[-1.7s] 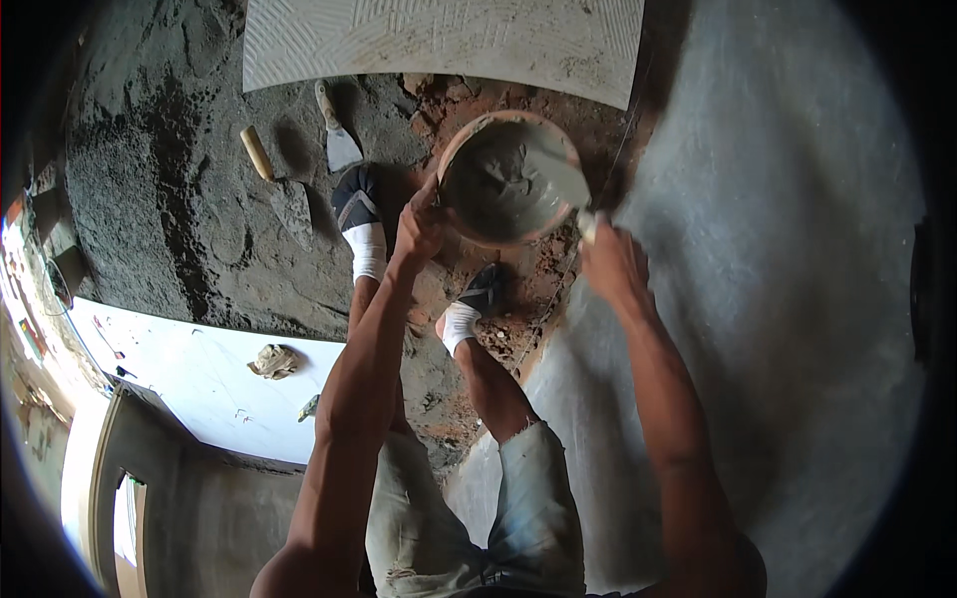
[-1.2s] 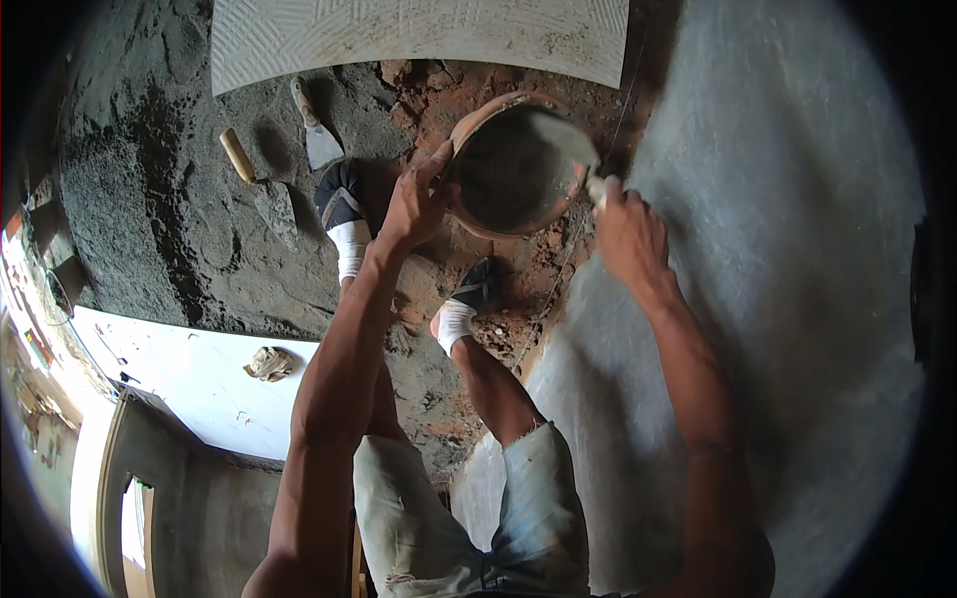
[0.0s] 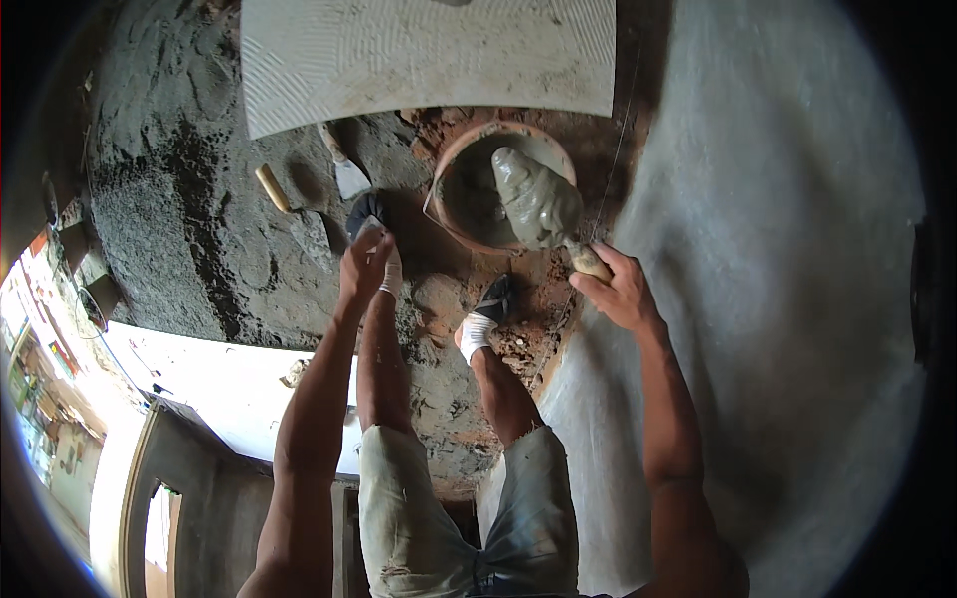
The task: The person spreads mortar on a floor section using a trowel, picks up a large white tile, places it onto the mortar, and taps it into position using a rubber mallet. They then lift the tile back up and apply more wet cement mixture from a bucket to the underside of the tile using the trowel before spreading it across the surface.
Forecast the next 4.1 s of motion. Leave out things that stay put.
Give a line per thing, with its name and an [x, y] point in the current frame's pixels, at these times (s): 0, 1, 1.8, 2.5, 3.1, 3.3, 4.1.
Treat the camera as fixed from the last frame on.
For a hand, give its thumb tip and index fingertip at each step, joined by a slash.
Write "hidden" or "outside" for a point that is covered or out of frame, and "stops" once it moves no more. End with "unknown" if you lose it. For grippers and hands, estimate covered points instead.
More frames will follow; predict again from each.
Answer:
mortar-coated trowel with wooden handle: [550, 214] outside [580, 169] [550, 216] [550, 204] [546, 102] outside
orange mortar bucket: [501, 187] [501, 187] [525, 184] [532, 197] [502, 179] stops
left hand: [390, 236]/[381, 226] [297, 379]/[306, 384] [483, 212]/[477, 192] [493, 231]/[487, 213] [422, 249]/[415, 241] [363, 311]/[359, 307] [329, 349]/[327, 336]
right hand: [576, 272]/[584, 247] [496, 8]/outside [603, 192]/[612, 176] [546, 232]/[555, 220] [575, 252]/[587, 233] [580, 167]/[585, 149] [511, 40]/[537, 15]

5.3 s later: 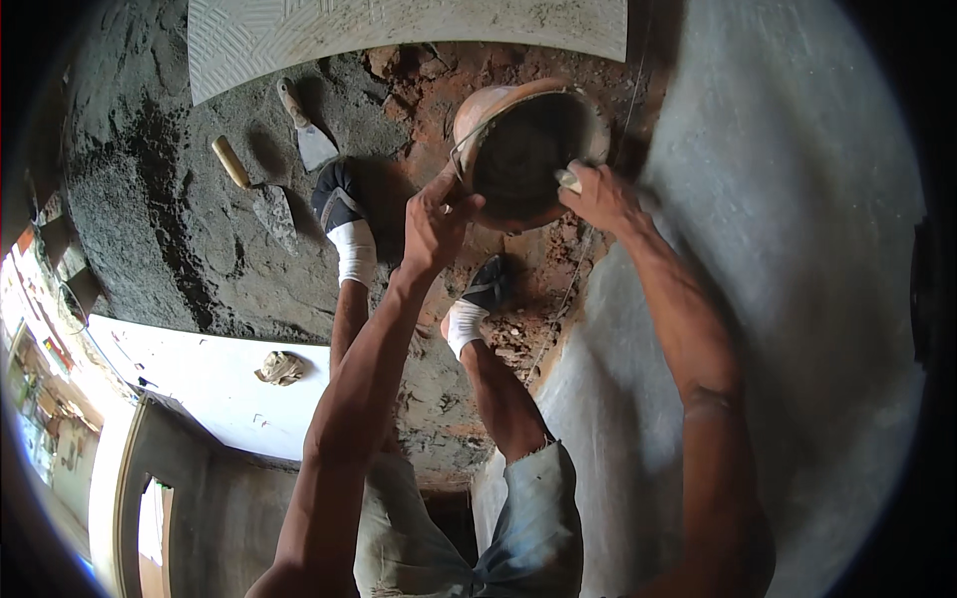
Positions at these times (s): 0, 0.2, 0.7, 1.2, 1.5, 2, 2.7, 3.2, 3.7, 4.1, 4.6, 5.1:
mortar-coated trowel with wooden handle: [559, 173] [547, 196] [526, 149] outside outside [541, 85] [539, 180] [557, 135] outside outside outside outside
orange mortar bucket: [531, 154] [533, 157] [483, 126] [483, 126] [483, 126] [483, 126] [532, 150] [489, 127] stops
left hand: [479, 195]/[468, 160] [484, 200]/[470, 164] [389, 221]/[382, 200] [284, 394]/[308, 396] [303, 456]/[308, 444] [419, 181]/[410, 157] [469, 184]/[465, 156] [357, 257]/[344, 229] [249, 507]/[267, 483] [194, 417]/[199, 403] [99, 333]/[104, 320] [251, 33]/[242, 18]
right hand: [565, 187]/[577, 168] [542, 210]/[550, 191] [568, 212]/[582, 188] outside outside [562, 168]/[580, 132] [543, 206]/[552, 182] [592, 207]/[597, 182] outside outside outside outside

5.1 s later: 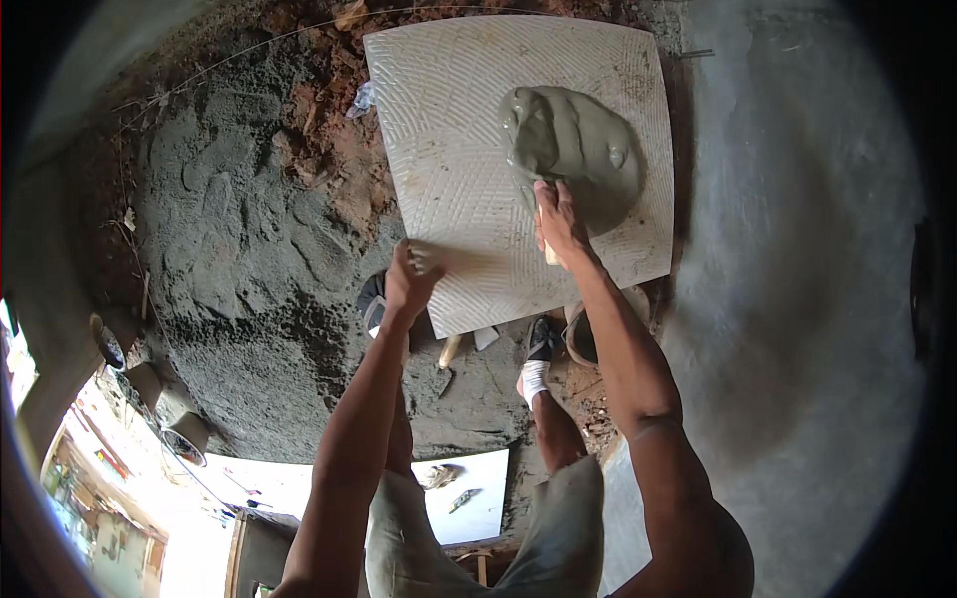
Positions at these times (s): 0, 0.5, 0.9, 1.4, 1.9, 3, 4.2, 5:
mortar-coated trowel with wooden handle: [535, 167] [600, 183] [575, 144] [504, 230] [434, 59] [559, 202] [588, 59] [641, 95]
left hand: [437, 263]/[407, 236] [435, 268]/[412, 236] [435, 274]/[416, 229] [447, 301]/[444, 257] [447, 300]/[442, 260] [441, 297]/[436, 264] [436, 305]/[438, 261] [435, 305]/[437, 259]
right hand: [536, 185]/[538, 189] [601, 202]/[611, 192] [592, 136]/[589, 155] [538, 247]/[547, 230] [446, 67]/[465, 67] [588, 206]/[586, 229] [597, 76]/[615, 72] [647, 95]/[642, 112]

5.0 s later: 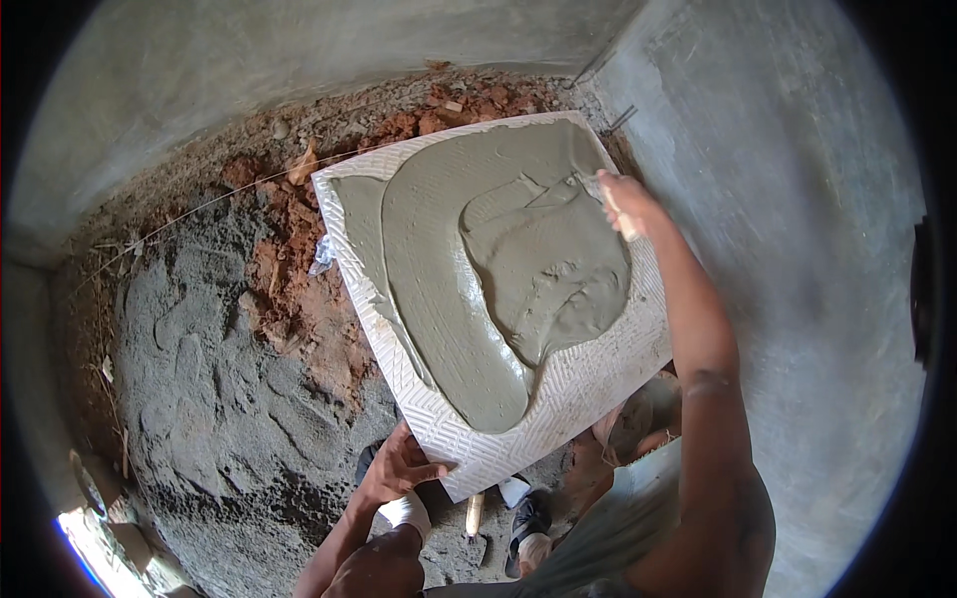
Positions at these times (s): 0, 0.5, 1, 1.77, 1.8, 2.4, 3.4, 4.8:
mortar-coated trowel with wooden handle: [591, 172] [519, 177] [387, 205] [494, 474] [502, 475] [617, 309] [573, 175] [550, 148]
left hand: [445, 466]/[435, 415] [446, 465]/[435, 415] [452, 465]/[439, 412] [435, 482]/[434, 429] [434, 482]/[434, 431] [431, 450]/[430, 432] [430, 467]/[437, 451] [419, 458]/[423, 439]
right hand: [596, 167]/[599, 189] [525, 176]/[536, 197] [393, 214]/[414, 226] [528, 507]/[533, 490] [537, 521]/[539, 503] [619, 343]/[634, 342] [573, 164]/[566, 176] [538, 152]/[536, 157]

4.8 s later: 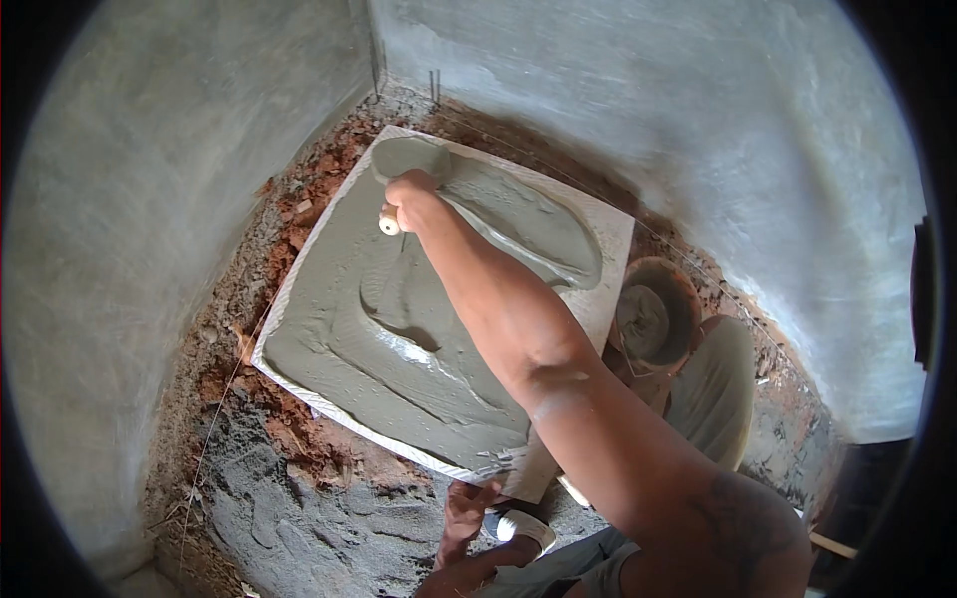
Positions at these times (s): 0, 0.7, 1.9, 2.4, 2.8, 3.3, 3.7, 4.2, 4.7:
mortar-coated trowel with wooden handle: [401, 170] [584, 247] [609, 289] [567, 429] [557, 419] [564, 454] [484, 381] [418, 364] [349, 251]
left hand: [497, 483]/[491, 465] [490, 477]/[478, 457] [487, 479]/[473, 465] [499, 490]/[479, 461] [500, 503]/[486, 463] [489, 494]/[485, 464] [489, 492]/[487, 462] [496, 491]/[494, 462] [488, 479]/[497, 461]
right hand: [394, 183]/[399, 186] [564, 247]/[569, 251] [637, 279]/[643, 297] [609, 431]/[617, 416] [598, 413]/[605, 403] [598, 435]/[596, 416] [533, 360]/[513, 346] [450, 328]/[432, 314] [367, 244]/[373, 223]

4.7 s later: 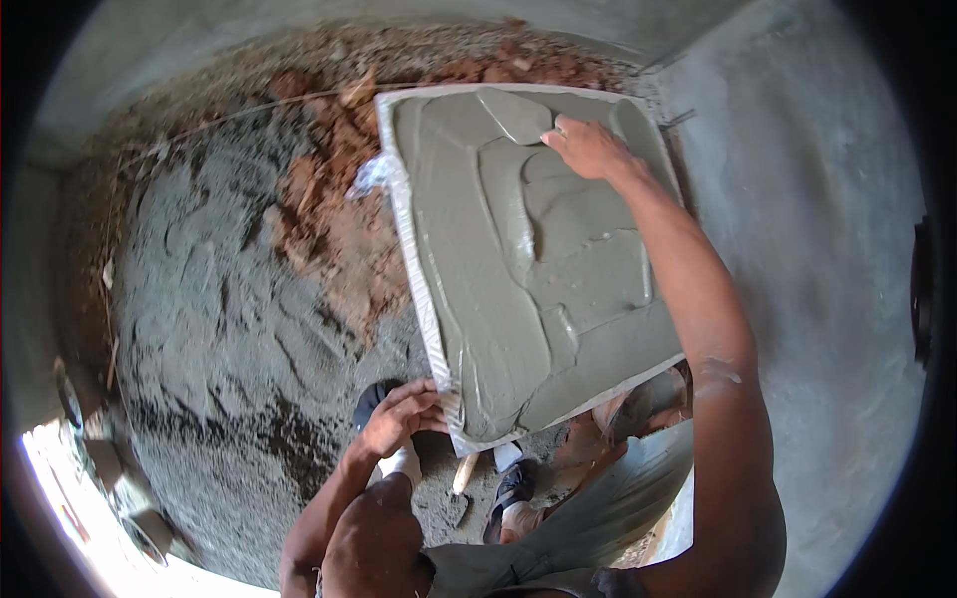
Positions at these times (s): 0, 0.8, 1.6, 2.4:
mortar-coated trowel with wooden handle: [526, 121] [587, 138] [491, 120] [642, 148]
right hand: [550, 133]/[562, 128] [599, 134]/[605, 159] [506, 129]/[522, 137] [647, 151]/[654, 172]

